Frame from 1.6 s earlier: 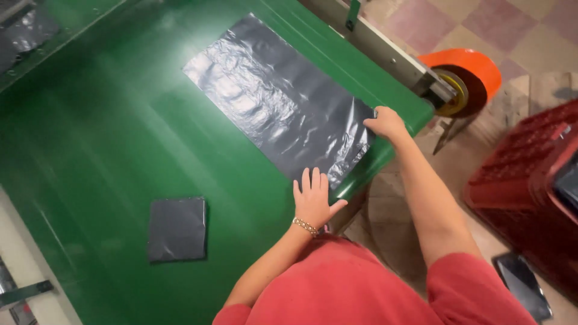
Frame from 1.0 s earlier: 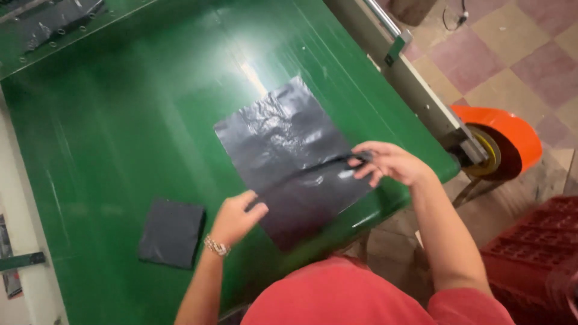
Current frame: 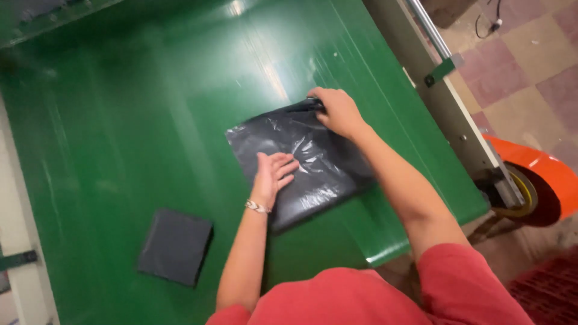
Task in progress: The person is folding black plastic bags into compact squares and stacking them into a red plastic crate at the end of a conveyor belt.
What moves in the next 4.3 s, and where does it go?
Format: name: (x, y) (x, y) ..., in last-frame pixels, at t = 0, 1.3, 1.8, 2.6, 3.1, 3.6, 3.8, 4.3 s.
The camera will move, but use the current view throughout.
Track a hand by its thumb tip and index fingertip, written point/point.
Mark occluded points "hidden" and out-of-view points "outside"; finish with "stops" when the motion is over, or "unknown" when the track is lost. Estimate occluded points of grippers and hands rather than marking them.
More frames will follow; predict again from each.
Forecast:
black plastic bag: (303, 162) (337, 181) (346, 190) (185, 234) (188, 272) outside outside outside
folded black plastic bag: (175, 246) (175, 246) (175, 246) (175, 246) (184, 275) outside outside outside
left hand: (259, 153)/(286, 155) (309, 151)/(310, 177) (329, 186)/(321, 180) (173, 220)/(153, 217) (188, 256)/(184, 246) outside outside outside
right hand: (318, 113)/(310, 95) (354, 209)/(349, 205) (357, 203)/(361, 197) (193, 247)/(203, 239) (186, 281)/(188, 235) outside outside outside

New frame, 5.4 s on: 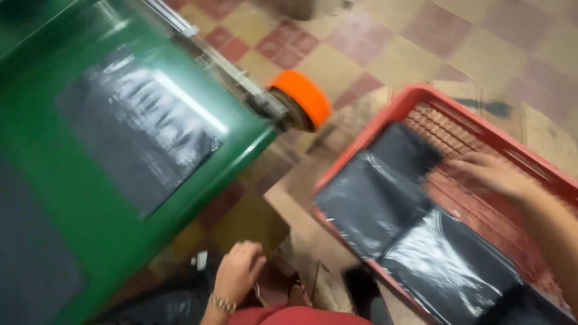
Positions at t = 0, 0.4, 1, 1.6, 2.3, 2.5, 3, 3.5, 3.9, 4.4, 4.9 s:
black plastic bag: (140, 129) (140, 129) (135, 131) (105, 137) (152, 155) (159, 157) (144, 157) (150, 176) (131, 176) (140, 174) (172, 172)
left hand: (264, 259)/(259, 253) (192, 221)/(174, 205) (165, 226)/(155, 203) (121, 220)/(112, 214) (80, 153)/(81, 153) (83, 153)/(82, 154) (95, 150)/(105, 151) (91, 201)/(114, 192) (135, 172)/(122, 158) (122, 208)/(122, 206) (133, 166)/(152, 185)
right hand: (452, 162)/(447, 165) (278, 214)/(271, 188) (190, 144)/(210, 140) (174, 132)/(166, 126) (159, 113)/(159, 111) (159, 111)/(169, 99) (147, 115)/(148, 105) (172, 158)/(163, 159) (119, 181)/(105, 160) (152, 176)/(140, 155) (192, 186)/(191, 185)

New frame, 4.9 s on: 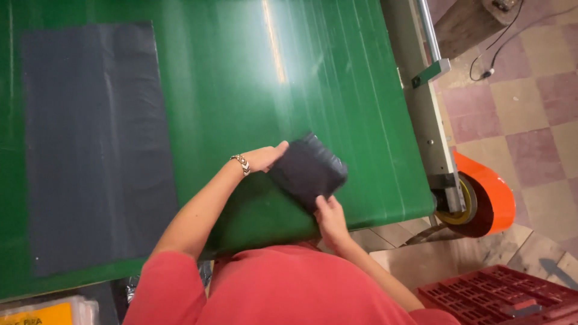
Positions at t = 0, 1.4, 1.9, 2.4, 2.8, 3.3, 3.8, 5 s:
black plastic bag: (98, 146) (84, 155) (84, 157) (121, 144) (141, 130) (122, 132) (131, 133) (123, 164)
left hand: (283, 144)/(280, 168) (162, 238)/(150, 232) (56, 274)/(61, 262) (20, 134)/(20, 127) (41, 78)/(38, 79) (61, 180)/(52, 174) (115, 156)/(93, 132) (53, 182)/(16, 164)
right hand: (320, 198)/(316, 194) (156, 233)/(127, 217) (163, 234)/(141, 239) (165, 130)/(168, 112) (169, 79)/(179, 68) (174, 162)/(183, 140) (158, 90)/(157, 56) (161, 178)/(154, 179)

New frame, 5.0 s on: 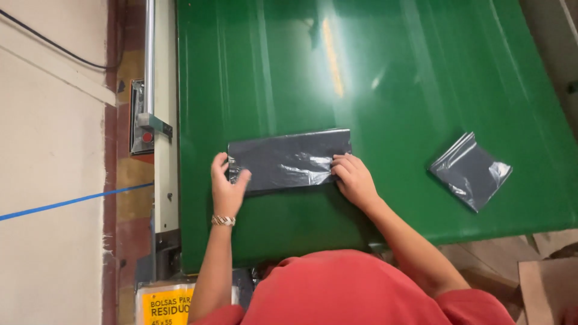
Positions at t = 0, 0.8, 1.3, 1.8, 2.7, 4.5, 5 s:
black plastic bag: (471, 172) (471, 172) (471, 172) (471, 172) (466, 190) outside outside
black plastic bag: (289, 161) (320, 165) (318, 167) (459, 171) (476, 174) outside outside
left hand: (249, 173)/(224, 155) (295, 151)/(304, 173) (305, 157)/(294, 154) (447, 149)/(440, 143) (465, 166)/(463, 155) unknown
right hand: (335, 174)/(333, 174) (322, 203)/(318, 204) (327, 179)/(326, 178) (471, 178)/(500, 170) (477, 180)/(522, 142) outside outside

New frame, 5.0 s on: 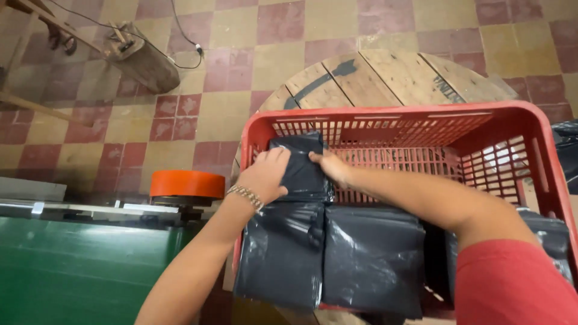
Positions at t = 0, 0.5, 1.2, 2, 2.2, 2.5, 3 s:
black plastic bag: (300, 170) (305, 180) hidden hidden hidden hidden hidden
black plastic bag: (299, 167) (306, 174) (272, 193) hidden hidden hidden hidden
left hand: (282, 192)/(286, 153) (298, 197)/(310, 152) (250, 195)/(239, 164) outside outside outside outside
right hand: (301, 154)/(303, 155) (318, 168)/(327, 174) (336, 186)/(337, 184) outside/(113, 318) (122, 306)/(131, 277) (132, 301)/(143, 264) (126, 288)/(121, 267)

